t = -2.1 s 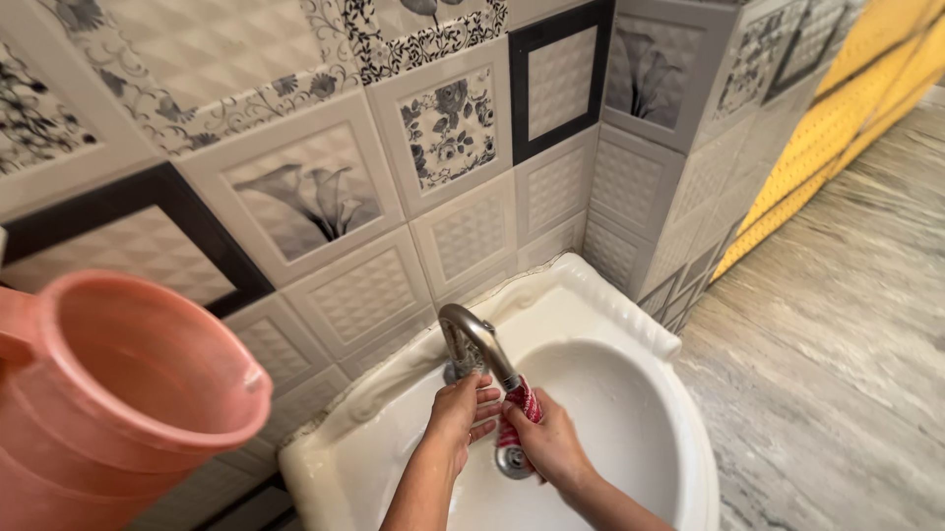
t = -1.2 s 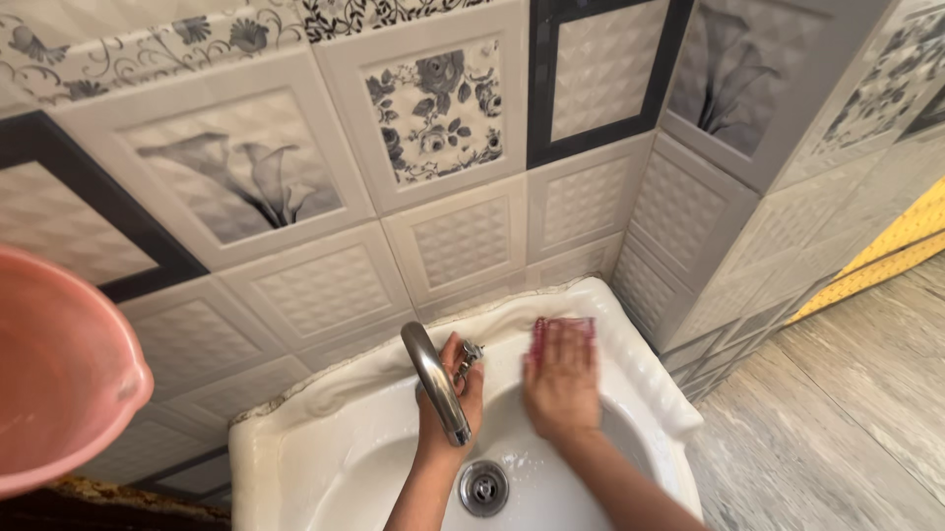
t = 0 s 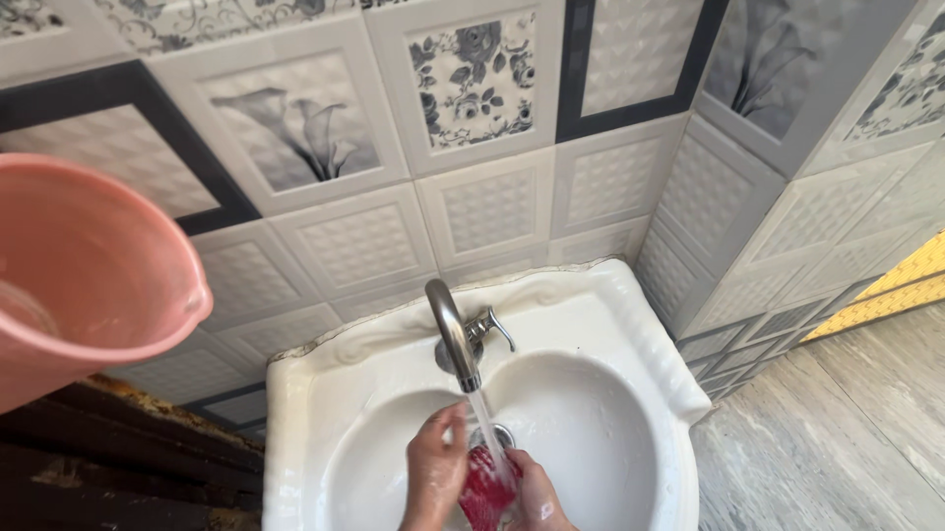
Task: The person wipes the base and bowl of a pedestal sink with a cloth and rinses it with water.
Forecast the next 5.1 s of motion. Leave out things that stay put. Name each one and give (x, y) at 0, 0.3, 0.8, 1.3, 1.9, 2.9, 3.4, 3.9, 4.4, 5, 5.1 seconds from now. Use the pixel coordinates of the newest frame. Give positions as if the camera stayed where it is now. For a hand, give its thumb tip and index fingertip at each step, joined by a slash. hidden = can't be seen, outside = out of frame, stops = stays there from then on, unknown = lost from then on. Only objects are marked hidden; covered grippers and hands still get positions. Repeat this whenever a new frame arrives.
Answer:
red patterned cloth: (486, 490) (496, 503) (500, 458) (484, 401) hidden (507, 334) (495, 343) (465, 481) (498, 471) (487, 478) (449, 419)
left hand: (470, 422)/(470, 413) (485, 462)/(493, 484) (465, 403)/(474, 412) (457, 415)/(471, 416) (524, 408)/(525, 410) (469, 378)/(444, 364) (437, 414)/(420, 399) (431, 427)/(451, 450) (461, 435)/(478, 448) (450, 444)/(467, 453) (429, 427)/(453, 441)
right hand: (512, 450)/(489, 454) (522, 465)/(499, 466) (504, 432)/(493, 424) (487, 370)/(466, 382) (420, 216)/(446, 260) (499, 393)/(478, 345) (497, 386)/(480, 356) (467, 445)/(459, 458) (531, 460)/(507, 446) (533, 453)/(487, 447) (476, 392)/(449, 392)

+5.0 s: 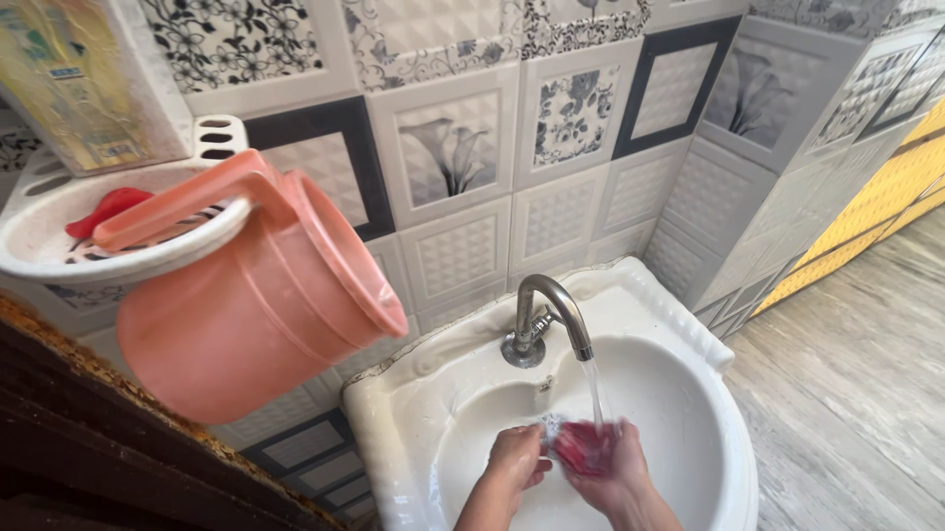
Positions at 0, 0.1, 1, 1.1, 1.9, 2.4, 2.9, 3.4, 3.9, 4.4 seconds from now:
red patterned cloth: (583, 445) (545, 397) (584, 442) (586, 437) (562, 373) (601, 445) (577, 402) (597, 445) (603, 463) (607, 443)
left hand: (540, 426)/(552, 434) (516, 415)/(534, 428) (557, 417)/(574, 428) (554, 415)/(571, 426) (516, 398)/(526, 405) (549, 417)/(560, 426) (545, 382)/(573, 410) (591, 401)/(591, 421) (603, 406)/(596, 422) (583, 382)/(582, 392)
right hand: (618, 416)/(578, 418) (563, 370)/(542, 373) (604, 396)/(593, 417) (612, 408)/(587, 423) (579, 344)/(572, 344) (617, 410)/(602, 431) (580, 377)/(573, 399) (628, 398)/(589, 414) (613, 418)/(584, 425) (618, 422)/(589, 420)

